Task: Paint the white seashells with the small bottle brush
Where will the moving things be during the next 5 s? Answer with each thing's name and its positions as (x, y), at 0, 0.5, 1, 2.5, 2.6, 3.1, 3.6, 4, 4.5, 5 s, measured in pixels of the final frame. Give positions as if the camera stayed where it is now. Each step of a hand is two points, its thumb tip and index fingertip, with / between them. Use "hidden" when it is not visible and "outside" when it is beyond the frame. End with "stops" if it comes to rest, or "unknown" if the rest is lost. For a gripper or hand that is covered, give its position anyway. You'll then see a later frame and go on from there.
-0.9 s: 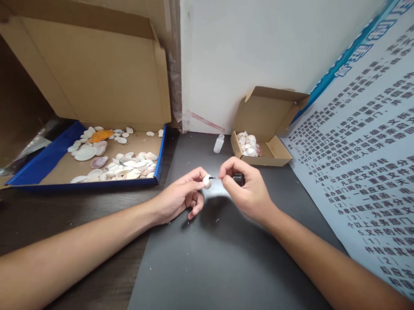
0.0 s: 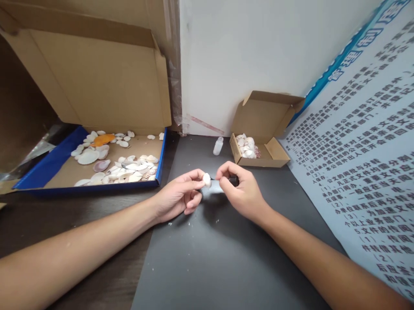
small white seashell: (206, 179) (207, 179) (207, 179) (206, 180) (206, 180) (205, 183) (206, 186) (206, 188) stops
left hand: (210, 183)/(204, 184) (209, 183)/(205, 184) (209, 180)/(204, 183) (207, 182)/(201, 185) (207, 183)/(201, 184) (207, 186)/(203, 186) (206, 188)/(203, 188) (210, 190)/(204, 189) (212, 191)/(205, 191) (214, 193)/(207, 192)
right hand: (223, 178)/(222, 181) (223, 178)/(222, 181) (223, 181)/(221, 185) (224, 184)/(221, 191) (225, 183)/(222, 190) (222, 185)/(219, 191) (224, 181)/(221, 186) stops

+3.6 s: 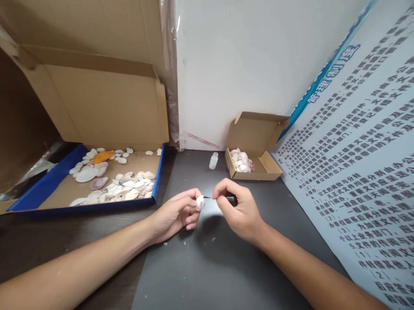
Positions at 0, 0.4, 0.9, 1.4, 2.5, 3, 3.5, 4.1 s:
small white seashell: (201, 202) (201, 205) (202, 205) (202, 207) (204, 208) (206, 210) (207, 213) (208, 214)
small brush with black cap handle: (223, 199) (218, 201) (223, 197) (220, 198) (224, 194) (225, 210) (226, 209) (223, 212)
left hand: (201, 205)/(197, 205) (204, 207)/(199, 206) (207, 208)/(200, 207) (208, 210)/(201, 209) (208, 209)/(202, 211) (211, 210)/(204, 217) (215, 215)/(206, 219) (213, 217)/(206, 221)
right hand: (218, 198)/(214, 203) (216, 198)/(213, 203) (218, 197)/(215, 202) (217, 198)/(214, 204) (218, 196)/(215, 197) (220, 206)/(217, 208) stops

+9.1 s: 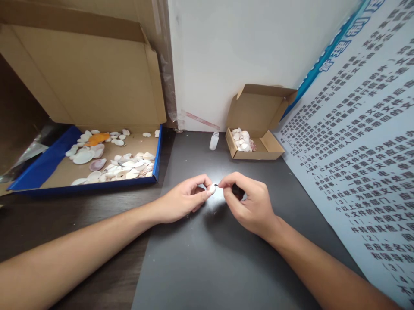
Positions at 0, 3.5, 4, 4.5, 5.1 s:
small brush with black cap handle: (232, 189) (208, 177) (209, 178) (209, 177) (213, 177)

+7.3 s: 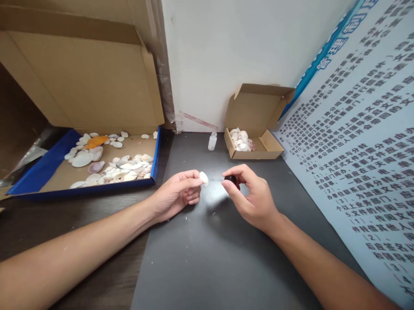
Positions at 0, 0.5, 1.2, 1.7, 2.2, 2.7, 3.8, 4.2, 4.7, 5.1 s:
small white seashell: (204, 178) (204, 178) (203, 182) (205, 187) (207, 190) (210, 195) (211, 196) (210, 198) (210, 196) (210, 191)
small brush with black cap handle: (225, 180) (225, 182) (226, 180) (227, 180) (229, 181) (229, 185) (229, 185) (228, 190) (228, 187) (232, 177)
left hand: (205, 181)/(196, 188) (206, 181)/(196, 188) (208, 185)/(199, 189) (212, 190)/(201, 192) (213, 190)/(204, 197) (214, 194)/(207, 201) (217, 196)/(208, 204) (216, 195)/(206, 203) (214, 196)/(206, 203) (216, 192)/(207, 198)
right hand: (225, 182)/(226, 179) (226, 183)/(227, 181) (228, 180)/(227, 179) (230, 177)/(227, 178) (232, 176)/(230, 179) (229, 180)/(228, 184) (228, 180)/(230, 183) (226, 184)/(228, 187) (229, 179)/(229, 183) (232, 176)/(233, 178)

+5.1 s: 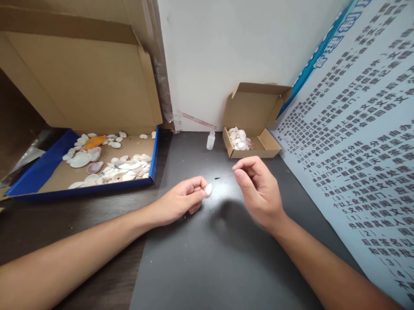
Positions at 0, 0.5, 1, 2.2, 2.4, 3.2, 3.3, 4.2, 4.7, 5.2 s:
small white seashell: (208, 189) (208, 189) (205, 182) (207, 187) (206, 185) (203, 181) (204, 180) (203, 180) (202, 179) (209, 186)
small brush with black cap handle: (230, 176) (224, 184) (225, 180) (232, 176) (229, 177) (222, 181) (228, 177) (226, 180) (230, 181) (229, 186)
left hand: (214, 191)/(206, 197) (214, 190)/(205, 195) (207, 185)/(199, 191) (208, 187)/(204, 193) (207, 185)/(204, 191) (208, 185)/(203, 187) (208, 185)/(203, 187) (206, 184)/(198, 189) (206, 183)/(201, 188) (214, 191)/(208, 192)
right hand: (229, 174)/(231, 176) (226, 176)/(227, 179) (226, 178)/(227, 179) (224, 178)/(227, 179) (224, 178)/(227, 179) (226, 175)/(226, 178) (226, 175)/(227, 177) (224, 179)/(227, 182) (223, 181)/(228, 184) (230, 184)/(233, 188)

